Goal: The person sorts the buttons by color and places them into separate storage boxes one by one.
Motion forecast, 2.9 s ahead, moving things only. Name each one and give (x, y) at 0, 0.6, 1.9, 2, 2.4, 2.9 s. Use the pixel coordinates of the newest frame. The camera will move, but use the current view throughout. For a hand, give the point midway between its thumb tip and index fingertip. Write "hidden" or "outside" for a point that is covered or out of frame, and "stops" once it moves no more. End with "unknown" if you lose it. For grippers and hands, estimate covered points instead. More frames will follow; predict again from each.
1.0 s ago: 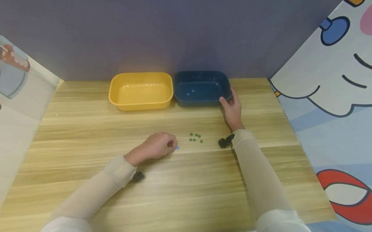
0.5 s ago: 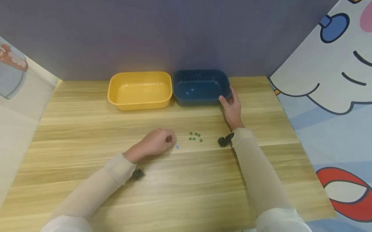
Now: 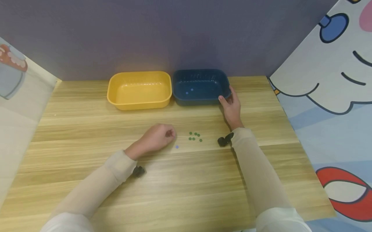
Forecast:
left hand: (175, 138) (176, 134) (179, 122) (179, 121) (180, 115) (180, 109)

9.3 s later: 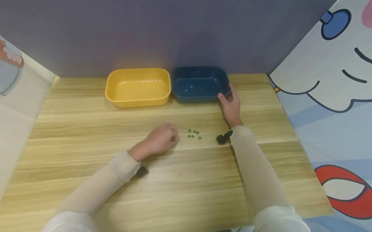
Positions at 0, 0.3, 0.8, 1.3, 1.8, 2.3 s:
small blue button: hidden hidden hidden (180, 116) (180, 105) (180, 99)
left hand: (177, 144) (178, 141) (180, 131) (180, 117) (180, 105) (180, 98)

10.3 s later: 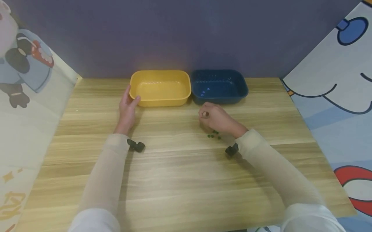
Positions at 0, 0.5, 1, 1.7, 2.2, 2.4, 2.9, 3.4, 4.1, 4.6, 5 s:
small green button: hidden hidden hidden hidden (214, 132) (214, 132) (214, 132) hidden hidden hidden (191, 107)
right hand: (202, 119) (193, 104) (187, 97) (190, 93) (198, 103) (201, 109) (211, 124) (216, 132) (215, 129) (203, 120) (193, 107)

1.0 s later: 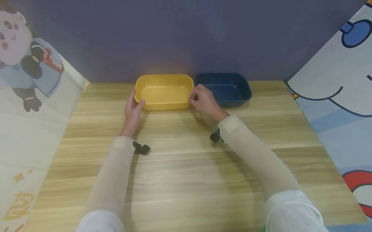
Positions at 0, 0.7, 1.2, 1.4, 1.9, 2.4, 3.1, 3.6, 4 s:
small green button: hidden hidden (218, 134) (218, 134) (218, 134) hidden hidden hidden (195, 110)
right hand: (191, 100) (193, 96) (202, 106) (205, 112) (215, 127) (220, 134) (218, 132) (207, 122) (197, 110)

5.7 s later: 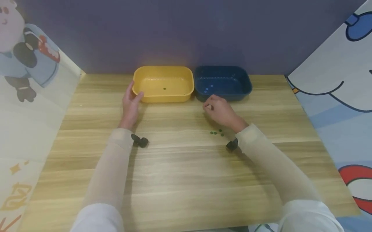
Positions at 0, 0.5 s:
right hand: (205, 107) (210, 121)

